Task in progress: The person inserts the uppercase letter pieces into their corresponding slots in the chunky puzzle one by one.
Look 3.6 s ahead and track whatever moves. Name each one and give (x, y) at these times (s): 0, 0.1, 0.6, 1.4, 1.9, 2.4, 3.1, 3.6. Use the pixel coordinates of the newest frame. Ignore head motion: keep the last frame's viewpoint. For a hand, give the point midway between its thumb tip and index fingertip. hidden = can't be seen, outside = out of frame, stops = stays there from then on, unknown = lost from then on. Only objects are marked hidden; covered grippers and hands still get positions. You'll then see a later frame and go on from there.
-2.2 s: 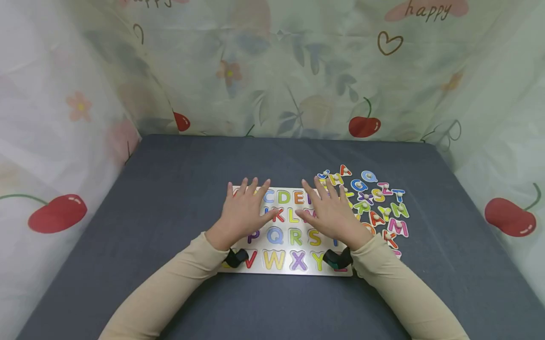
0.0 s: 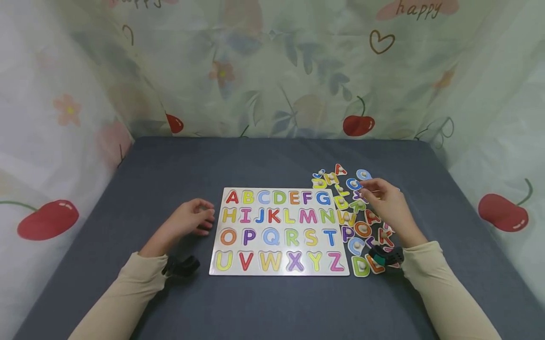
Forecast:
red letter A piece: (371, 217) (371, 217) (371, 217) (371, 217) (370, 216) (371, 216) (352, 196) (301, 177)
left hand: (216, 208) (217, 209) (219, 213) (222, 218) stops
right hand: (358, 187) (360, 187) (370, 199) (366, 210) (364, 213) (365, 214) (349, 196) (301, 178)

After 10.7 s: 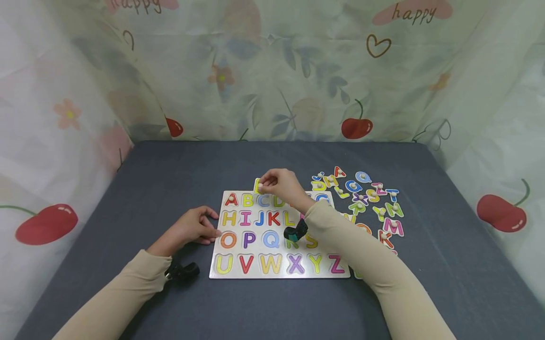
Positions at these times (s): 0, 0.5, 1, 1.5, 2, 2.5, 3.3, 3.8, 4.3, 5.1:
yellow letter B piece: (260, 186) (247, 197) stops
right hand: (260, 186) (247, 194) (247, 198) (247, 199) (247, 198) (268, 183) (338, 174) (358, 207) (353, 238) (352, 244)

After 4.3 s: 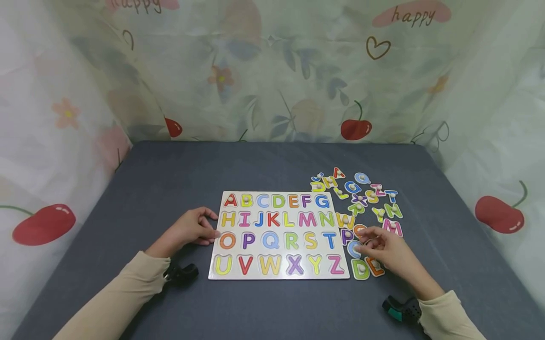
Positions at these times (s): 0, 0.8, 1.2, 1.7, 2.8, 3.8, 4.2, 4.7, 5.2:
light blue letter C piece: (354, 248) (354, 249) (358, 241) (334, 206) (264, 197) stops
right hand: (353, 239) (351, 245) (354, 238) (332, 205) (264, 194) (262, 199) (262, 199) (273, 190) (316, 182)

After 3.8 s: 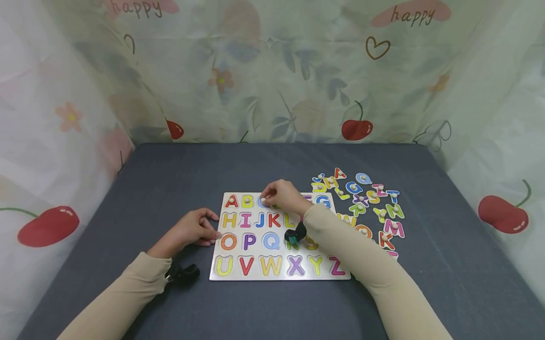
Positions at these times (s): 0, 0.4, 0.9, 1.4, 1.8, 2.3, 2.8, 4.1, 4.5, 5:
green letter D piece: (361, 270) (361, 270) (361, 270) (361, 270) (361, 270) (361, 270) (361, 270) (338, 222) (309, 198) (282, 196)
right hand: (262, 200) (262, 200) (274, 191) (317, 182) (341, 199) (354, 243) (356, 262) (334, 222) (308, 199) (282, 194)

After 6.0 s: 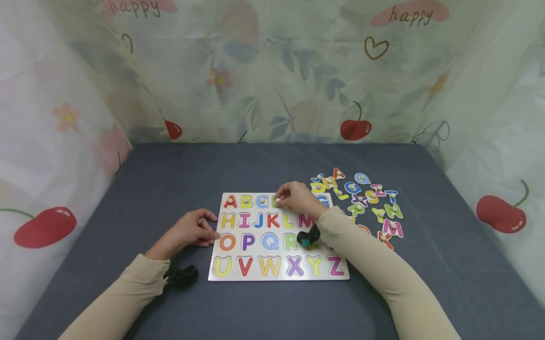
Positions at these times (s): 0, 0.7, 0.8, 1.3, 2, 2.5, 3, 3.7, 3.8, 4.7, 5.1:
orange letter E piece: (375, 266) (375, 266) (375, 266) (375, 266) (375, 266) (375, 266) (374, 266) (374, 264) (373, 264) (329, 203) (309, 192)
right hand: (276, 200) (280, 196) (284, 194) (322, 181) (365, 214) (370, 248) (369, 260) (368, 260) (367, 258) (326, 204) (306, 192)

